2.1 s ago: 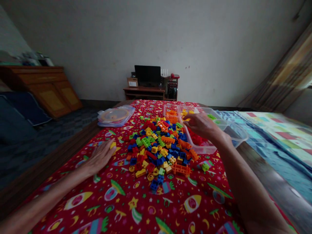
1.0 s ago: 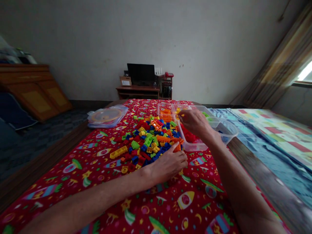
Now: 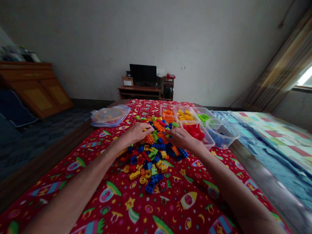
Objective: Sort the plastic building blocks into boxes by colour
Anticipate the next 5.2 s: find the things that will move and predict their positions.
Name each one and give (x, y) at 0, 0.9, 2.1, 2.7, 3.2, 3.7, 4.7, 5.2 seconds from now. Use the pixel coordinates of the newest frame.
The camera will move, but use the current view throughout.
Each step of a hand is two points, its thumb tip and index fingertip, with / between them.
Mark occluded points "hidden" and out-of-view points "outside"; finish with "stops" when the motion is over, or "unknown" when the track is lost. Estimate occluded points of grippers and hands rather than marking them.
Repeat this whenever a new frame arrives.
long orange block: (160, 128) (167, 129) hidden hidden hidden hidden hidden hidden
left hand: (154, 129)/(153, 133) (152, 130)/(152, 128) (150, 140)/(152, 134) (150, 122)/(151, 125) (147, 136)/(148, 133) (145, 130)/(148, 130) (142, 144)/(149, 136) (144, 131)/(147, 129)
right hand: (167, 138)/(166, 137) (169, 126)/(174, 132) (169, 106)/(169, 113) (150, 132)/(153, 131) (162, 128)/(167, 131) (168, 107)/(168, 112) (154, 136)/(153, 135) (156, 134)/(154, 133)

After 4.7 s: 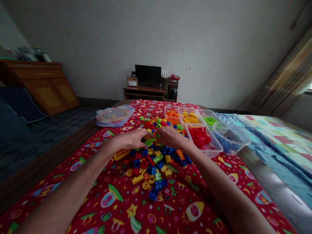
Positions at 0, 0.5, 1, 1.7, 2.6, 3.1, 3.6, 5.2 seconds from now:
left hand: (146, 147)/(153, 138) (148, 133)/(152, 131) (149, 131)/(151, 132) (152, 135)/(156, 129) (152, 136)/(157, 129) (151, 136)/(157, 129) (151, 135)/(156, 130) (154, 130)/(158, 127)
right hand: (158, 139)/(157, 137) (161, 136)/(158, 135) (147, 160)/(148, 153) (201, 104)/(203, 106) (170, 136)/(172, 135) (163, 140)/(164, 141) (157, 139)/(160, 138) (179, 130)/(178, 135)

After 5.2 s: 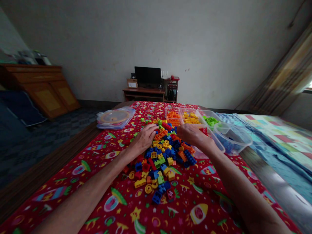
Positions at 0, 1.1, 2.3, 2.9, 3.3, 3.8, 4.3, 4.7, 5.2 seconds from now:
yellow building block: hidden hidden hidden hidden hidden (156, 142) (164, 136) (183, 117) hidden
left hand: (155, 132)/(160, 129) (161, 134)/(162, 127) (157, 129)/(159, 128) (152, 131)/(155, 131) (151, 137)/(154, 135) (152, 138)/(154, 134) (151, 138)/(154, 136) (153, 138)/(155, 135) (151, 139)/(156, 137)
right hand: (180, 131)/(180, 136) (173, 141)/(172, 139) (171, 139)/(164, 129) (172, 115)/(169, 110) (170, 134)/(167, 136) (156, 146)/(154, 144) (164, 140)/(163, 139) (181, 117)/(180, 118) (164, 145)/(164, 145)

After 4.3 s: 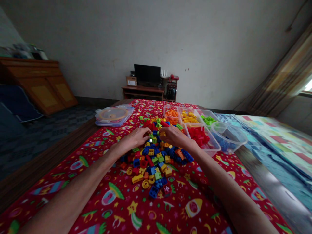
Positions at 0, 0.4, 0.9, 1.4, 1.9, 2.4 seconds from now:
yellow building block: (162, 134) (181, 116) hidden hidden hidden hidden
left hand: (149, 136)/(152, 134) (151, 136)/(153, 133) (149, 137)/(154, 135) (151, 135)/(155, 134) (153, 150)/(157, 150) (158, 145)/(162, 143)
right hand: (162, 138)/(161, 137) (179, 116)/(179, 116) (162, 143)/(162, 143) (167, 137)/(164, 136) (172, 140)/(165, 139) (169, 145)/(162, 143)

